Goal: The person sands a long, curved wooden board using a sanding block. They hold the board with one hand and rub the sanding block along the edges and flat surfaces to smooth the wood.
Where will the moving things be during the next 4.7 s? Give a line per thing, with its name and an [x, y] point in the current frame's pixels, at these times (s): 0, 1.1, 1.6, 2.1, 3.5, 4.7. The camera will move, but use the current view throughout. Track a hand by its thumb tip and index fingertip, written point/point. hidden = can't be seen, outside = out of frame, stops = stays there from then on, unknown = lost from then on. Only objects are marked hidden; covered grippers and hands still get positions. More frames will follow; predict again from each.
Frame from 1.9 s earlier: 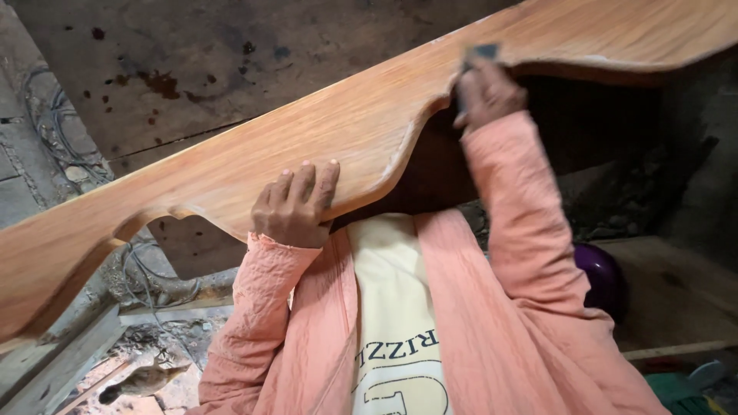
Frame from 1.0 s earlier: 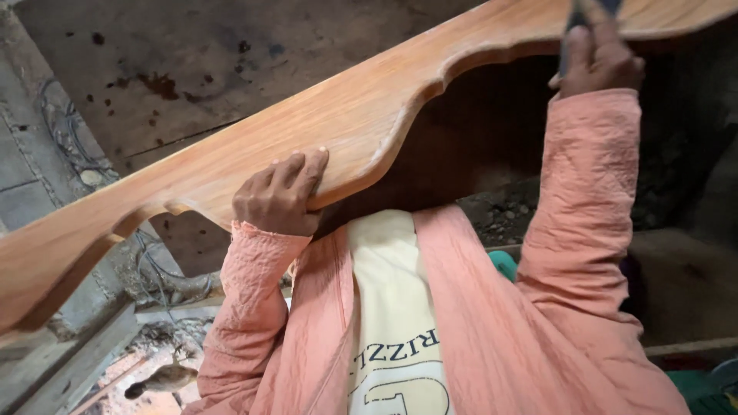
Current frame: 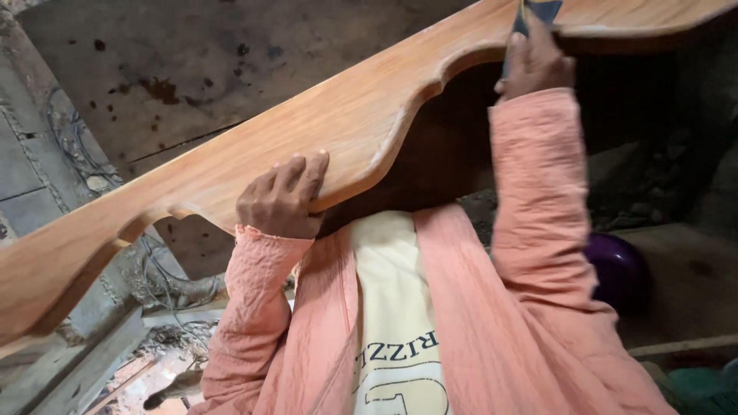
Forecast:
long curved wooden board: [319, 133] [312, 128] [309, 112] [293, 97] [284, 100] [329, 163]
dark gray sanding block: [534, 18] [523, 15] outside outside hidden [580, 83]
left hand: [318, 193]/[321, 154] [300, 191]/[312, 146] [301, 149]/[289, 120] [303, 115]/[264, 97] [287, 113]/[248, 104] [342, 215]/[351, 190]
right hand: [531, 33]/[529, 3] [511, 65]/[518, 32] unknown

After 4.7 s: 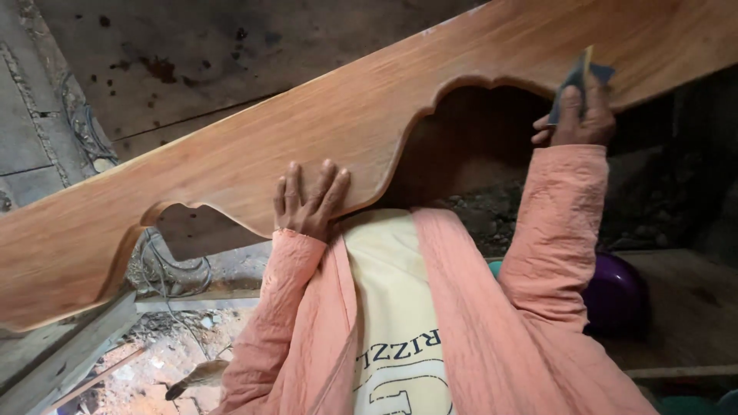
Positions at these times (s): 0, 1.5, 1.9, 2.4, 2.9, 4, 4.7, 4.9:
dark gray sanding block: [579, 83] [610, 105] [607, 102] [610, 133] [635, 109] [536, 87] [494, 79] [546, 86]
left hand: [332, 199]/[343, 174] [307, 233]/[269, 220] [282, 234]/[276, 223] [269, 219]/[281, 216] [287, 236]/[276, 218] [274, 234]/[272, 227] [307, 165]/[241, 141] [310, 168]/[242, 141]
right hand: [573, 87]/[578, 64] [613, 103]/[622, 95] [610, 101]/[618, 89] [615, 134]/[611, 129] [650, 111]/[647, 106] [525, 101]/[527, 99] [488, 88]/[497, 83] [521, 95]/[532, 89]

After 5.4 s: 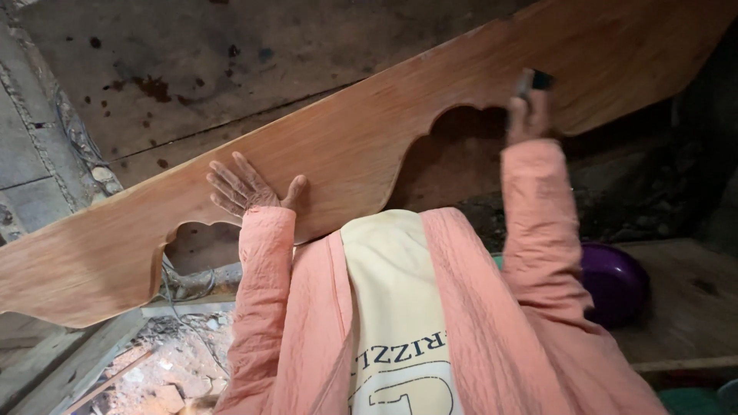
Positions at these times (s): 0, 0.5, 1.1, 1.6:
dark gray sanding block: [534, 84] [513, 94] [577, 114] [546, 101]
right hand: [506, 95]/[522, 87] [493, 106]/[501, 101] [560, 121]/[568, 124] [528, 116]/[532, 114]

